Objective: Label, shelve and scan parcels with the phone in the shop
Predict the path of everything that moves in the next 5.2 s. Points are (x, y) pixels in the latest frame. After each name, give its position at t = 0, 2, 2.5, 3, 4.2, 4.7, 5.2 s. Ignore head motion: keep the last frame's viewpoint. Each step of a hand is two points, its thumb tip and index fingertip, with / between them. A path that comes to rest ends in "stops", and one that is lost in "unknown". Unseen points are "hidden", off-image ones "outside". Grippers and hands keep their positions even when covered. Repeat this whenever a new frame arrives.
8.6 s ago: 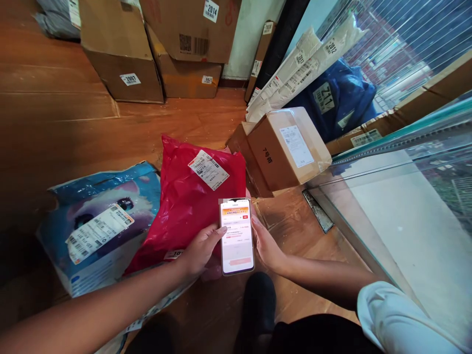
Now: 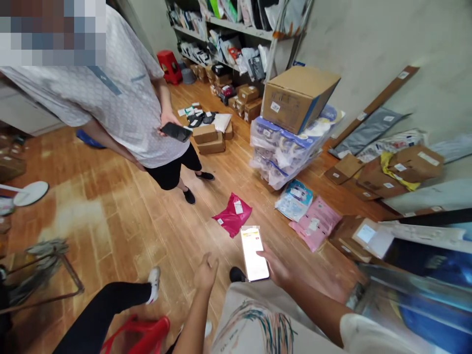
smartphone with lit screen: (254, 254) (225, 255) hidden hidden (226, 224) (204, 236) (167, 257)
left hand: (216, 258)/(210, 253) (201, 246)/(210, 241) (203, 268)/(207, 267) (207, 267)/(208, 268) unknown
right hand: (255, 250)/(253, 242) (231, 240)/(223, 242) unknown

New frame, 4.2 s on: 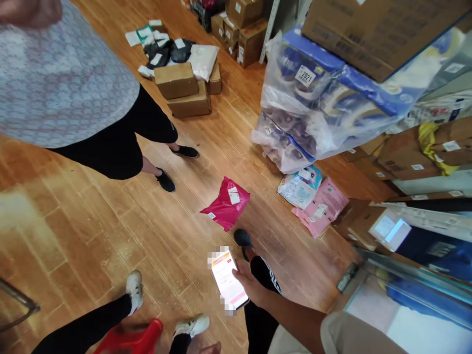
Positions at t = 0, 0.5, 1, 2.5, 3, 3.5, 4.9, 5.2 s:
smartphone with lit screen: (229, 280) outside outside hidden hidden hidden hidden hidden

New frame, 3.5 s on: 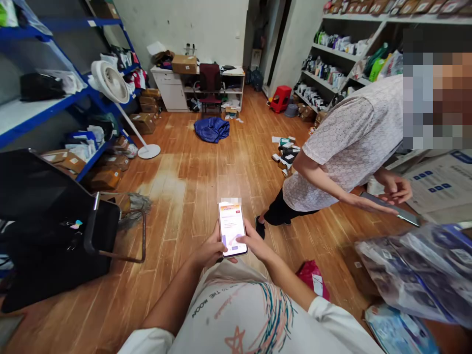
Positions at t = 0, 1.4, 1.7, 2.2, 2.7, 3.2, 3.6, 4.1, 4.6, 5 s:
smartphone with lit screen: (232, 229) (234, 215) (235, 216) (239, 224) (233, 219) (220, 201) (227, 168) (241, 131) (231, 110) (223, 102)
left hand: (228, 251)/(225, 216) (229, 233)/(229, 205) (231, 236)/(228, 205) (231, 244)/(233, 212) (224, 238)/(230, 208) (211, 216)/(217, 195) (222, 177)/(223, 163) (238, 132)/(237, 130) (229, 109)/(229, 111) (218, 100)/(222, 102)
right hand: (237, 239)/(234, 221) (238, 221)/(238, 207) (241, 216)/(237, 210) (242, 205)/(244, 203) (244, 198)/(240, 199) (226, 183)/(225, 186) (229, 171)/(231, 165) (242, 134)/(243, 129) (229, 112)/(233, 110) (222, 100)/(226, 102)

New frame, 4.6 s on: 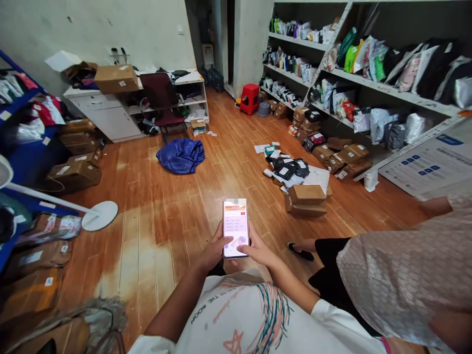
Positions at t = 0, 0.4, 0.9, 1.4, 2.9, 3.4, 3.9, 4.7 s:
smartphone with lit screen: (236, 228) (205, 190) (227, 156) (246, 131) (236, 114) stops
left hand: (233, 238)/(225, 215) (196, 199)/(200, 182) (220, 160)/(223, 151) (243, 132)/(241, 130) (230, 115)/(237, 113) (230, 115)/(237, 113) (229, 117)/(237, 113) (229, 120)/(238, 113)
right hand: (238, 248)/(239, 221) (203, 194)/(210, 186) (225, 162)/(230, 156) (245, 130)/(247, 131) unknown

